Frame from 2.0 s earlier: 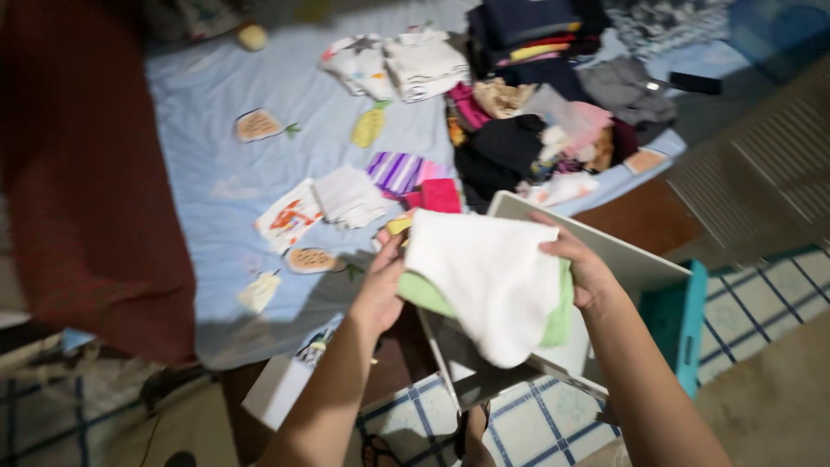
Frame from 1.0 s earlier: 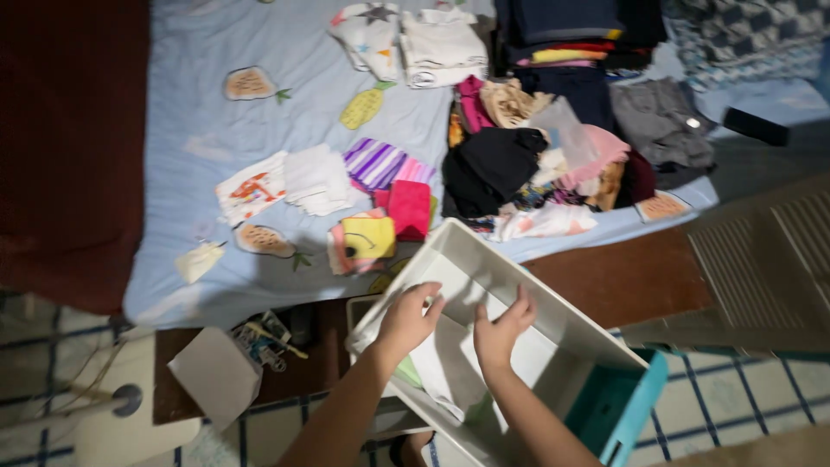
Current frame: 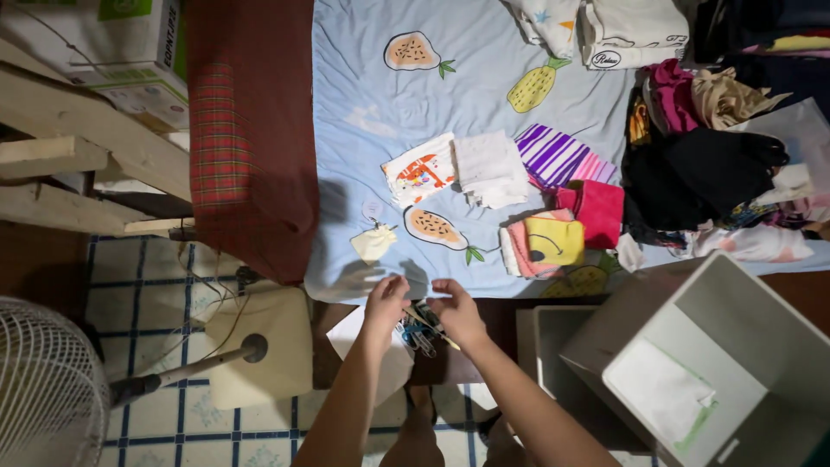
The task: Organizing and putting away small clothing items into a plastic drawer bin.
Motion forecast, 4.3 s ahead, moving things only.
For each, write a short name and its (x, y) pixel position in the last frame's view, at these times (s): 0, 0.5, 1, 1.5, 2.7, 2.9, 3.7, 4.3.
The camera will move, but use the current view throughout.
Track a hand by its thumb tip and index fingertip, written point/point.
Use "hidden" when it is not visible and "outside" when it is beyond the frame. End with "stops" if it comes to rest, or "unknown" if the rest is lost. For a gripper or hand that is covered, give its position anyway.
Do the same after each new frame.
white and green folded cloths: (661, 393) (661, 393) (661, 393) (661, 393) (661, 393) (661, 393) (683, 399) (693, 383)
translucent plastic pouch: (791, 156) (791, 156) (791, 156) (791, 156) (810, 296) (719, 275) (631, 308) (640, 305)
left hand: (405, 279)/(406, 279) (423, 292)/(425, 288) (699, 285)/(693, 280) (794, 208)/(790, 207) (801, 299)/outside (756, 317)/(790, 291) (649, 338)/(681, 310) (695, 346)/(706, 324)
right hand: (432, 302)/(435, 285) (435, 297)/(440, 279) (703, 296)/(718, 269) outside outside (810, 307)/(793, 293) (724, 392)/(705, 360) (757, 404)/(717, 367)

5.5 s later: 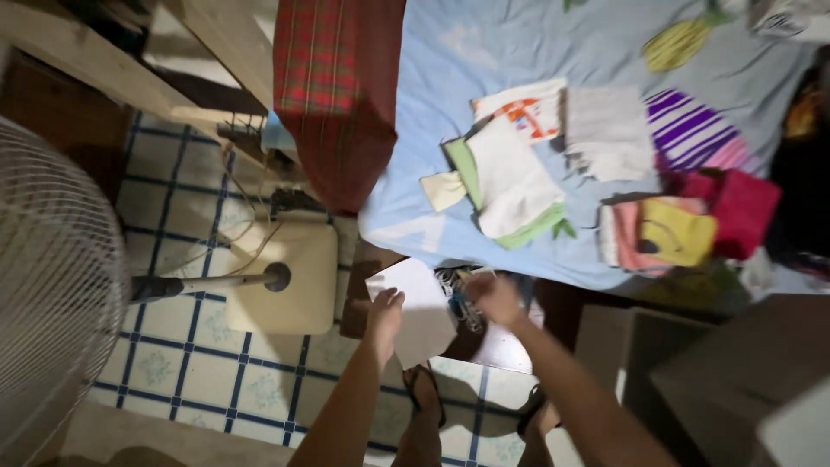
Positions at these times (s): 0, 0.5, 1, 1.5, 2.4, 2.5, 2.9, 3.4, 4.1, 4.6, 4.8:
folded white paper: (412, 309) (410, 300) (492, 289) outside (776, 374) (798, 386) (820, 364) (765, 358) (777, 344) (759, 323) (759, 323)
left hand: (403, 293)/(396, 285) (400, 307)/(397, 309) (460, 286)/(462, 269) outside/(797, 390) outside/(791, 358) outside/(795, 359) outside/(829, 365) outside outside (740, 354)/(730, 348) (577, 326)/(568, 318)
right hand: (477, 292)/(472, 281) (436, 308)/(452, 290) (499, 304)/(495, 283) outside (793, 356)/(778, 346) outside/(829, 354) (795, 375)/(777, 355) (787, 371)/(795, 339) outside/(829, 357) (760, 347)/(765, 333) (591, 317)/(596, 297)

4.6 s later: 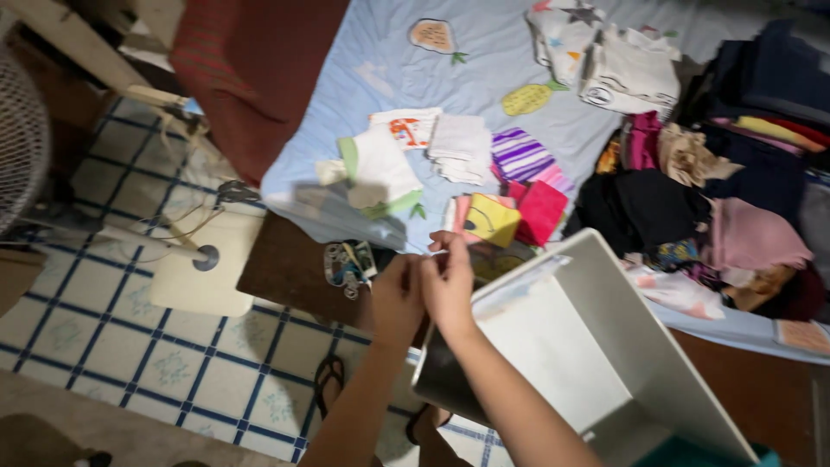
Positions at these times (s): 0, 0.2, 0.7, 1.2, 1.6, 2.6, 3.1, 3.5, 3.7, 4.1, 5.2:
black computer mouse with flat black case: (383, 269) (383, 269) (399, 276) (395, 264) (389, 268) (614, 324) (565, 315) (560, 307) (559, 311) (550, 298) (567, 293)
bunch of keychains with instant photo: (349, 266) (349, 266) (353, 272) (365, 255) (357, 271) (531, 298) (524, 309) (523, 310) (519, 312) (518, 310) (529, 319)
yellow toothbrush: (359, 266) (359, 266) (370, 284) (373, 256) (359, 292) (496, 315) (501, 314) (512, 306) (510, 305) (490, 328) (506, 328)
left hand: (418, 262)/(421, 262) (355, 266)/(354, 263) (350, 267)/(312, 252) (372, 248)/(345, 241) (355, 253)/(356, 254) (558, 300)/(558, 287) (533, 325)/(528, 307) (526, 327)/(515, 309) (523, 324)/(511, 309) (523, 325)/(511, 309) (514, 308)/(509, 297)
right hand: (431, 257)/(433, 246) (367, 260)/(377, 247) (381, 260)/(397, 261) (374, 254)/(395, 257) (369, 255)/(379, 251) (621, 319)/(627, 302) (561, 316)/(577, 307) (558, 306)/(567, 297) (559, 307)/(564, 302) (553, 298)/(563, 305) (519, 329)/(523, 322)

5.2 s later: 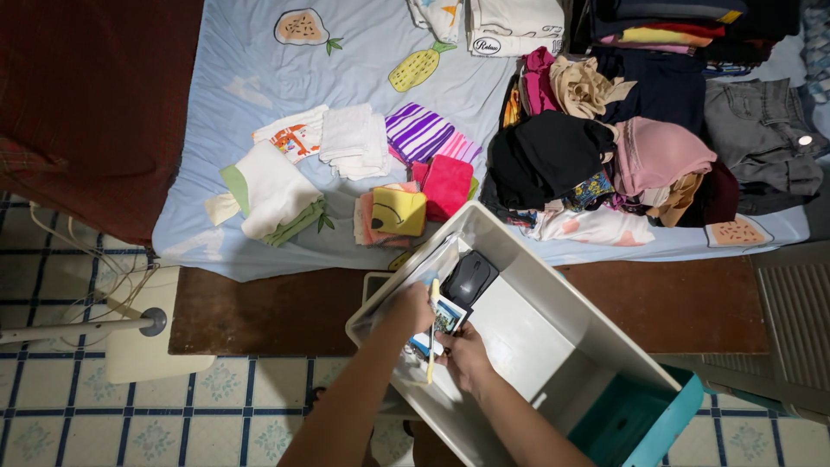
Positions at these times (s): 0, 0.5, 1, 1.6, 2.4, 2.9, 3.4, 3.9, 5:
folded white paper: (412, 279) (412, 279) (412, 279) (411, 289) (400, 298) (415, 297) (414, 283) stops
bunch of keychains with instant photo: (438, 322) (436, 332) (424, 355) (406, 347) (406, 347) (406, 347) (406, 347) (406, 347) (413, 341)
yellow toothbrush: (432, 331) (439, 294) (439, 293) (500, 265) (404, 271) (404, 271) hidden hidden hidden
left hand: (430, 310)/(424, 298) (429, 313)/(427, 306) (436, 322)/(428, 316) (427, 310)/(427, 291) (436, 314)/(424, 290) (457, 337)/(445, 307) (429, 299)/(422, 279) (421, 302)/(437, 271) (417, 299)/(437, 270)
right hand: (437, 333)/(442, 322) (438, 322)/(454, 331) (437, 327)/(430, 304) (499, 264)/(510, 246) (444, 250)/(438, 242) (462, 267)/(456, 260) (451, 252)/(450, 241) (449, 295)/(454, 282) (448, 322)/(441, 329)

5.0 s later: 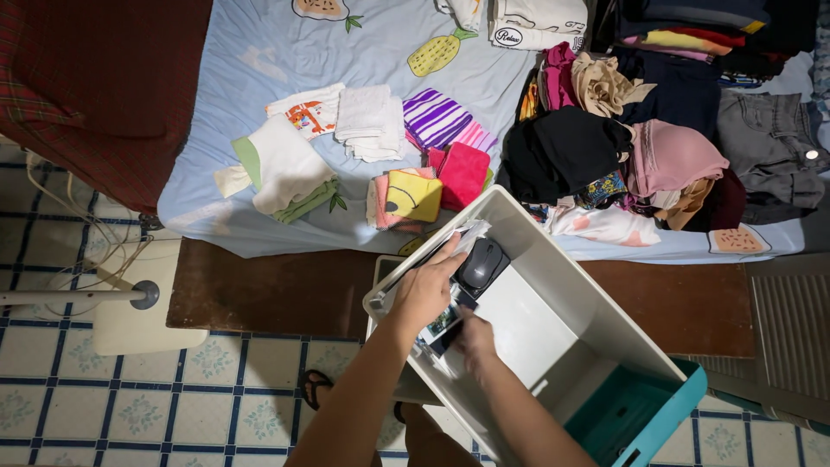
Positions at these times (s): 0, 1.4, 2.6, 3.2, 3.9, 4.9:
bunch of keychains with instant photo: (444, 324) (446, 316) (450, 311) (442, 315) (445, 307) (417, 303)
left hand: (441, 282)/(463, 255) (440, 284)/(462, 254) (440, 284)/(460, 258) (440, 284)/(458, 257) (445, 288)/(458, 261) (439, 294)/(446, 269)
right hand: (462, 307)/(454, 314) (459, 315)/(469, 309) (459, 342)/(446, 326) (451, 301)/(450, 289) (422, 333)/(430, 298) (464, 283)/(484, 231)

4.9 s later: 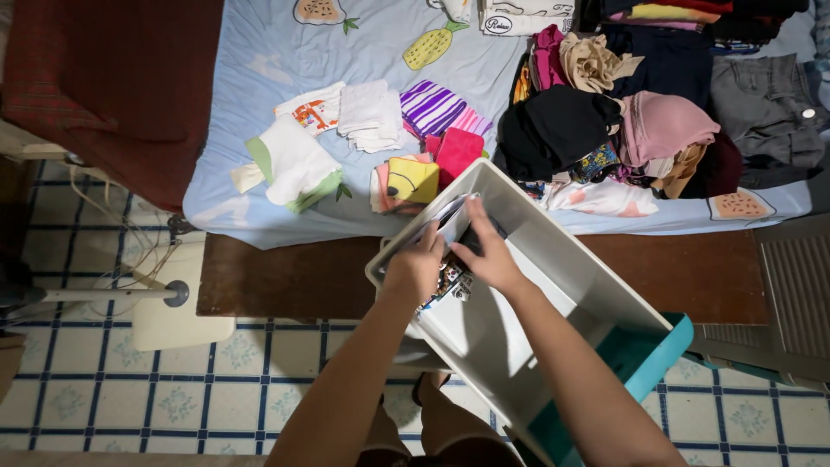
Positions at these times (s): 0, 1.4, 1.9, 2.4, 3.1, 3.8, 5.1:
white and green folded cloths: (294, 162) (294, 162) (294, 162) (298, 178) (407, 149) (500, 307) (495, 307)
folded white paper: (431, 231) hidden hidden hidden hidden (399, 218) (399, 218)
small cream drawstring pouch: (246, 176) (246, 176) (246, 176) (255, 192) (328, 145) (450, 197) (467, 197)
left hand: (432, 260)/(438, 238) (351, 237)/(356, 218) (239, 218)/(239, 207) (231, 192)/(217, 169) (298, 127)/(295, 97) (447, 185)/(454, 180) (473, 189)/(469, 190)
right hand: (455, 248)/(470, 199) (399, 213)/(411, 191) (278, 187)/(299, 186) (269, 175)/(283, 180) (373, 149)/(391, 127) (526, 313)/(509, 298) (536, 315)/(519, 298)

